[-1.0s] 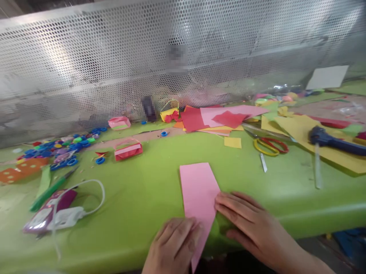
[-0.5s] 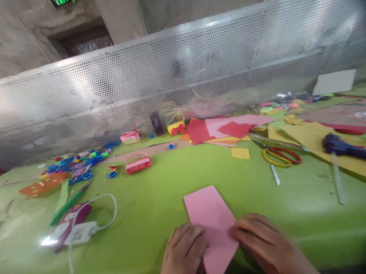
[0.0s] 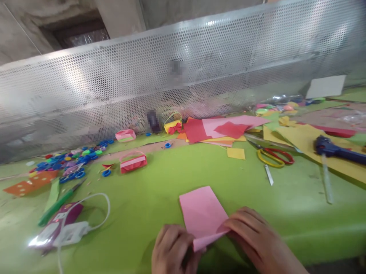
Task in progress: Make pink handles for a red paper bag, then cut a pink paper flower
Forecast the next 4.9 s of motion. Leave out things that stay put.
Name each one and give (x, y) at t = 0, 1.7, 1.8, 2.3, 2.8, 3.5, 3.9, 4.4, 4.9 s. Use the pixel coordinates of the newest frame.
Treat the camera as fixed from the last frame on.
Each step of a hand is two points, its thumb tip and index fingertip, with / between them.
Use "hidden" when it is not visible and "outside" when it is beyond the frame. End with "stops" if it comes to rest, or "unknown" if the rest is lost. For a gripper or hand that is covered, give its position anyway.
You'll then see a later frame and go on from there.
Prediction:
folded pink paper: (204, 219) (203, 208) (204, 210) (203, 198) (202, 192) (198, 198) (202, 200) (215, 206) (220, 208)
thin metal cutter blade: (269, 175) (269, 175) (269, 175) (269, 175) (269, 173) (291, 215) (306, 231) (258, 246) (247, 243)
right hand: (231, 228)/(222, 231) (225, 226)/(220, 224) (224, 226)/(220, 223) (285, 183)/(259, 170) (279, 181)/(265, 170) (303, 236)/(287, 216) (301, 236)/(290, 233) (264, 265)/outside (262, 254)/(259, 260)

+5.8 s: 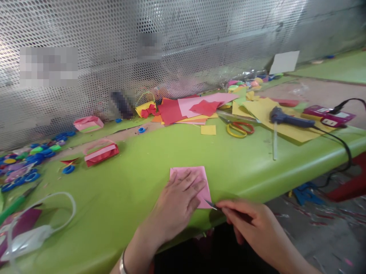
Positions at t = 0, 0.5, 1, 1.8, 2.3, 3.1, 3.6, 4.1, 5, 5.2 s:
folded pink paper: (193, 186) (200, 177) (201, 178) (202, 179) (199, 180) (203, 180) (205, 182) (205, 182) (207, 187) (174, 184)
thin metal cutter blade: (214, 206) (220, 197) (223, 200) (213, 202) (213, 203) (217, 203) (216, 207) (207, 212) (244, 152) (244, 152)
left hand: (199, 198)/(207, 180) (211, 191)/(216, 175) (211, 191)/(217, 176) (210, 189)/(215, 173) (191, 208)/(194, 197) (198, 207)/(205, 197) (201, 206)/(201, 198) (202, 207)/(202, 197) (198, 190)/(202, 185) (161, 183)/(168, 188)
right hand: (222, 209)/(212, 207) (229, 200)/(219, 197) (232, 204)/(223, 204) (222, 208)/(213, 207) (221, 209)/(214, 209) (221, 205)/(218, 207) (222, 209)/(219, 213) (216, 216)/(213, 221) (235, 173)/(220, 171) (212, 213)/(200, 194)

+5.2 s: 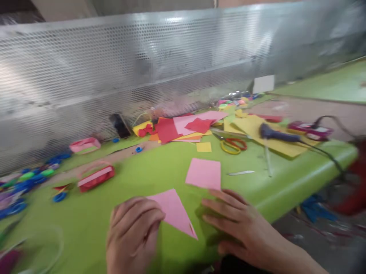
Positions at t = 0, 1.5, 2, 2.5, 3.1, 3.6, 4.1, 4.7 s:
folded pink paper: (174, 211) (182, 187) (187, 195) (190, 199) (205, 214) stops
thin metal cutter blade: (241, 173) (241, 173) (241, 173) (232, 195) (218, 230) (198, 241) (191, 242) (191, 245)
left hand: (161, 209)/(168, 216) (168, 217)/(172, 209) (181, 221)/(185, 213) (182, 230)/(184, 226) (182, 228)/(191, 227) (181, 227)/(193, 223) (183, 225)/(195, 228) (181, 228)/(194, 231)
right hand: (216, 243)/(202, 219) (189, 216)/(195, 231) (256, 177)/(249, 167) unknown

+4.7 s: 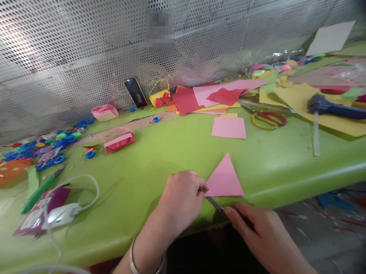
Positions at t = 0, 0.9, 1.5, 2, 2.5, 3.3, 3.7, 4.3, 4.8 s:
thin metal cutter blade: (216, 205) (209, 217) (251, 200) (256, 200) (259, 199) (258, 198) (256, 197) (254, 197) (248, 196)
left hand: (199, 190)/(212, 195) (200, 190)/(208, 193) (220, 187)/(227, 186) (225, 189)/(223, 184) (225, 191)/(222, 184) (224, 192)/(222, 184) (221, 188)/(222, 184) stops
right hand: (226, 205)/(239, 231) (221, 216)/(236, 242) (262, 204)/(279, 229) (267, 203)/(286, 229) (271, 201)/(291, 227) (266, 200)/(287, 226) (264, 198)/(286, 224) (262, 197)/(285, 221) (257, 198)/(277, 223)

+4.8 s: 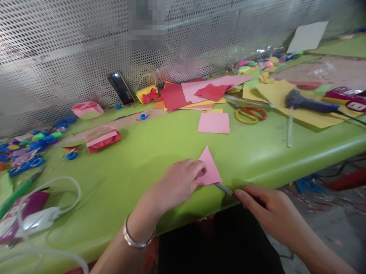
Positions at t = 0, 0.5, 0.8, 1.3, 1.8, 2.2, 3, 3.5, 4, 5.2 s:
thin metal cutter blade: (225, 189) (226, 189) (228, 189) (223, 190) (223, 190) (220, 190) (217, 191) (218, 205) (220, 194) (215, 168)
left hand: (204, 181)/(205, 178) (204, 182)/(205, 179) (207, 185)/(205, 179) (207, 186)/(206, 179) (207, 186)/(205, 179) (207, 186)/(204, 178) (206, 186)/(205, 177) (202, 170)/(205, 177) (201, 180)/(204, 176) (217, 206)/(210, 214)
right hand: (236, 190)/(252, 211) (236, 191)/(247, 210) (237, 190)/(253, 209) (235, 190)/(250, 211) (233, 190)/(249, 211) (230, 190)/(245, 212) (227, 192)/(243, 212) (230, 198)/(249, 218) (233, 192)/(250, 210) (233, 169)/(221, 173)

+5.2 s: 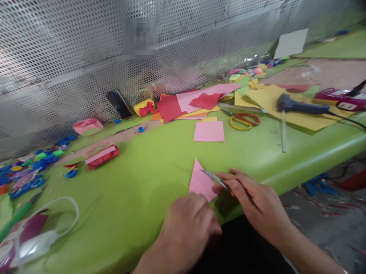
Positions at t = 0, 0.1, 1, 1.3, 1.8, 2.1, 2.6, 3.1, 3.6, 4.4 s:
folded pink paper: (201, 184) (199, 189) (192, 183) (158, 143) (160, 147) (158, 148) (158, 152) (164, 156) (159, 161) (158, 156)
thin metal cutter blade: (214, 178) (214, 178) (262, 130) stops
left hand: (217, 222)/(211, 230) (227, 258)/(211, 272) (179, 198)/(187, 188) (143, 145)/(148, 149) (144, 149)/(151, 150) (141, 149)/(145, 148) (144, 151)/(147, 148) (150, 159)/(152, 148) (144, 148)/(150, 155) (147, 153)/(147, 153)
right hand: (229, 180)/(219, 184) (229, 180)/(217, 180) (255, 144)/(248, 146) (169, 142)/(178, 147) (169, 146)/(176, 152) (165, 145)/(175, 156) (164, 156)/(167, 160) unknown

